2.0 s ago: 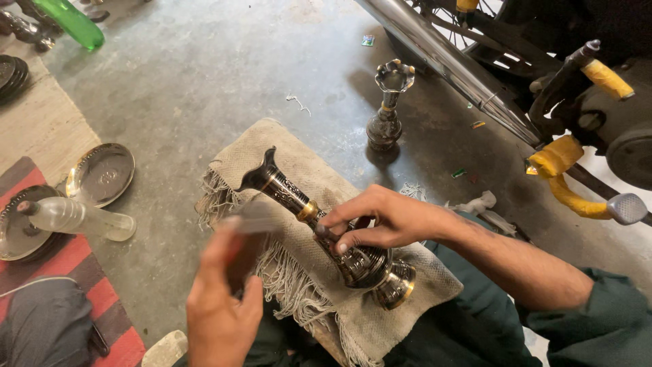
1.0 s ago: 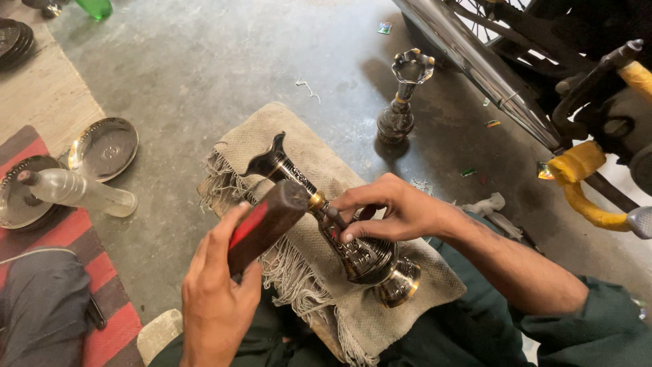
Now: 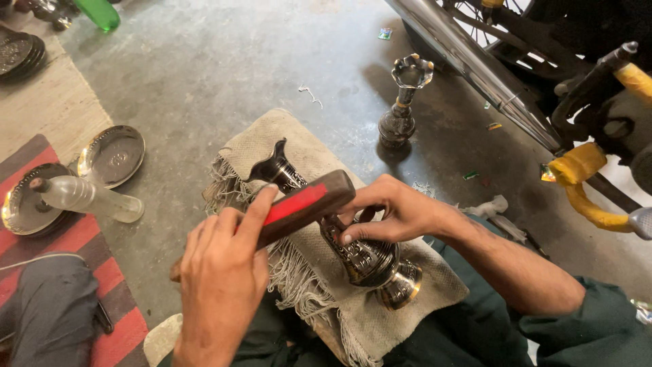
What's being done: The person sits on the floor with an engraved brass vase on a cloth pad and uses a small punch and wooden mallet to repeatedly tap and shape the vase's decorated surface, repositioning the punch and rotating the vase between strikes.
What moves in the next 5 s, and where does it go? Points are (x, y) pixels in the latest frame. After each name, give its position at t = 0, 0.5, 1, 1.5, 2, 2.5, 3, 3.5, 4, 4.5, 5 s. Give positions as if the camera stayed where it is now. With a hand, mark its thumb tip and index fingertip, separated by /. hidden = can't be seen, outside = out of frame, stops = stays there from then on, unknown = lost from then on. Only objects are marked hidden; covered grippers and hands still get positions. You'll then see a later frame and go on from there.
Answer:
wooden mallet with red stripe: (270, 224) (270, 223) (261, 225) (258, 230) (203, 225) (239, 229) (240, 277) (250, 241) (262, 211) (257, 209) (259, 216)
small metal punch: (338, 223) (338, 222) (334, 221) (335, 222) (332, 217) (344, 195) (345, 202) (333, 208) stops
left hand: (258, 244)/(268, 182) (259, 244)/(259, 189) (255, 249)/(243, 190) (247, 252)/(246, 195) (243, 240)/(209, 197) (235, 264)/(222, 208) (283, 286)/(262, 258) (250, 274)/(232, 224) (250, 250)/(253, 181) (253, 236)/(235, 173) (251, 240)/(249, 182)
right hand: (345, 241)/(332, 223) (346, 239)/(332, 223) (346, 239)/(325, 219) (343, 239)/(324, 222) (341, 235)/(319, 211) (349, 212)/(331, 193) (350, 220)/(334, 193) (339, 228)/(319, 206) stops

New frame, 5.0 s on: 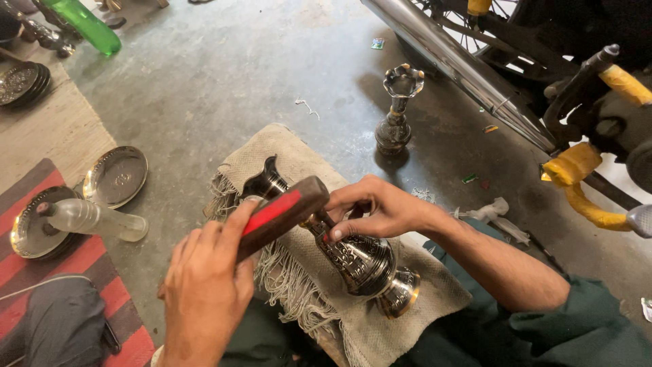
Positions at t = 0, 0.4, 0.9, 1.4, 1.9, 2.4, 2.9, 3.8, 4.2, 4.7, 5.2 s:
wooden mallet with red stripe: (257, 231) (255, 230) (243, 219) (246, 255) (294, 343) hidden hidden (260, 301) (263, 254) (247, 247) (258, 233)
small metal punch: (328, 221) (328, 220) (326, 219) (365, 175) (439, 227) (438, 218) (417, 198) (346, 222) (346, 227) (345, 223) (343, 219)
left hand: (251, 256)/(246, 199) (251, 253)/(245, 200) (242, 252)/(235, 197) (246, 293)/(232, 240) (286, 336)/(275, 305) (306, 178)/(308, 154) (318, 185)/(302, 173) (288, 323)/(267, 286) (258, 279)/(261, 211) (241, 257)/(259, 200) (257, 261)/(244, 191)
right hand: (334, 240)/(318, 222) (335, 240)/(320, 224) (335, 238)/(314, 220) (363, 185)/(353, 168) (434, 235)/(435, 215) (429, 221)/(438, 201) (410, 199)/(415, 184) (344, 237)/(337, 213) stops

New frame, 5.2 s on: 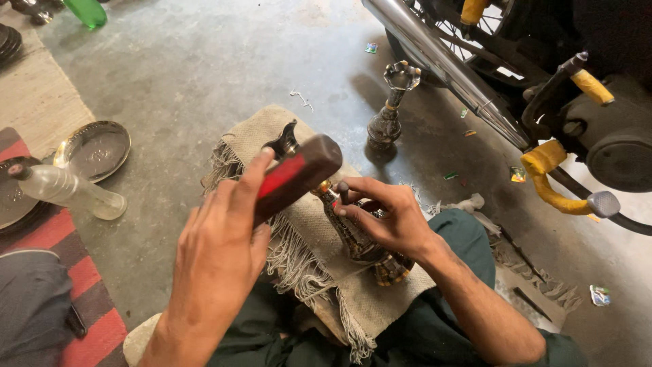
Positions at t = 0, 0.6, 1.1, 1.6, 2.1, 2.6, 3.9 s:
wooden mallet with red stripe: (270, 195) (267, 192) (256, 196) (257, 196) (270, 194) (283, 173) (261, 191)
left hand: (263, 225)/(263, 149) (265, 220)/(261, 146) (250, 218)/(265, 153) (255, 226)/(244, 168) (262, 235)/(255, 163) (262, 218)/(274, 146) (245, 212)/(262, 160)

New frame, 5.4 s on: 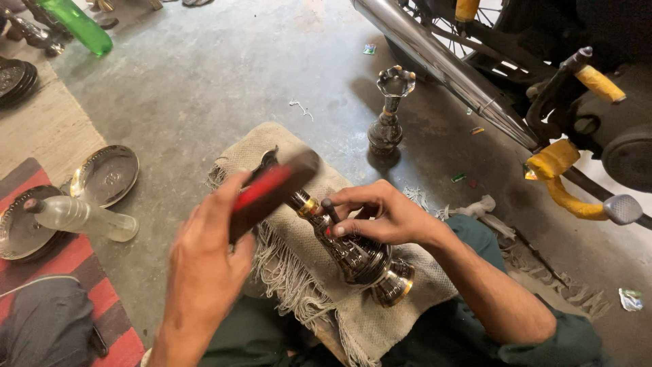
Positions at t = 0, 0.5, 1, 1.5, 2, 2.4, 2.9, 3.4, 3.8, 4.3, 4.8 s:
wooden mallet with red stripe: (257, 204) (262, 203) (263, 202) (267, 217) (262, 214) (256, 221) (247, 226) (250, 223) (224, 239) (246, 275) (265, 217)
small metal punch: (332, 214) (331, 213) (330, 213) (332, 217) (328, 214) (332, 212) (323, 217) (322, 218) (351, 190) (350, 212) (356, 214)
left hand: (246, 232)/(239, 173) (250, 231)/(251, 173) (260, 237)/(249, 181) (251, 238)/(261, 186) (247, 235)/(250, 178) (243, 241)/(250, 189) (253, 259)/(236, 206) (237, 246)/(238, 190) (238, 269)/(221, 231) (288, 280)/(270, 258) (246, 256)/(252, 185)
right hand: (338, 234)/(321, 208) (338, 231)/(322, 208) (338, 231)/(320, 208) (336, 232)/(319, 213) (336, 233)/(315, 216) (335, 229)/(321, 217) (332, 237)/(308, 214) (332, 237)/(313, 219) (348, 210)/(334, 192) (348, 230)/(339, 205) (353, 230)/(352, 203)

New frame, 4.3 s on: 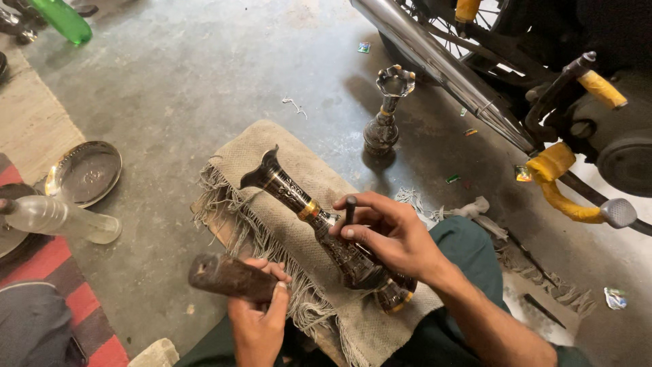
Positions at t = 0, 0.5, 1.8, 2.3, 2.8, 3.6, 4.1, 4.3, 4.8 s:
wooden mallet with red stripe: (239, 279) (264, 220) (266, 333) hidden hidden (248, 312) (256, 243) stops
small metal punch: (349, 214) (356, 216) (436, 191) (409, 207) (393, 199) (326, 221) stops
left hand: (283, 284)/(264, 261) (242, 261)/(250, 187) (262, 358)/(259, 312) (289, 201)/(278, 190) (313, 183)/(302, 163) (281, 332)/(257, 290) (254, 276)/(245, 211) (254, 275)/(248, 206) (243, 271)/(253, 203)
right hand: (348, 233)/(339, 207) (352, 232)/(352, 205) (434, 194)/(436, 178) (407, 213)/(406, 186) (390, 211)/(383, 193) (336, 245)/(316, 216) (336, 243)/(320, 220) (338, 241)/(321, 219) (336, 240)/(316, 216)

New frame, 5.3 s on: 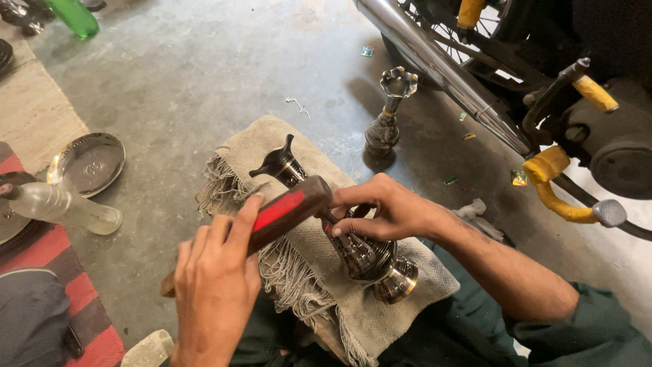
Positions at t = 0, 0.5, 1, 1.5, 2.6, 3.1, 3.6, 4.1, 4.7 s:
wooden mallet with red stripe: (260, 228) (257, 222) (239, 214) (227, 233) (245, 227) (254, 233) (252, 230) (181, 240) (230, 301)
small metal punch: (329, 217) (326, 216) (324, 215) (328, 206) (317, 218) (317, 219) (318, 217) (320, 214) (361, 182)
left hand: (246, 254)/(254, 193) (244, 249)/(248, 189) (251, 239)/(225, 178) (247, 259)/(224, 226) (252, 256)/(224, 196) (253, 261)/(240, 201) (238, 254)/(235, 201) (233, 252)/(181, 209) (272, 311)/(244, 281)
right hand: (338, 233)/(320, 211) (336, 233)/(322, 216) (336, 233)/(315, 210) (333, 228)/(311, 205) (331, 237)/(309, 215) (331, 234)/(313, 217) (331, 234)/(319, 221) (331, 230)/(308, 208) (361, 196)/(350, 166)

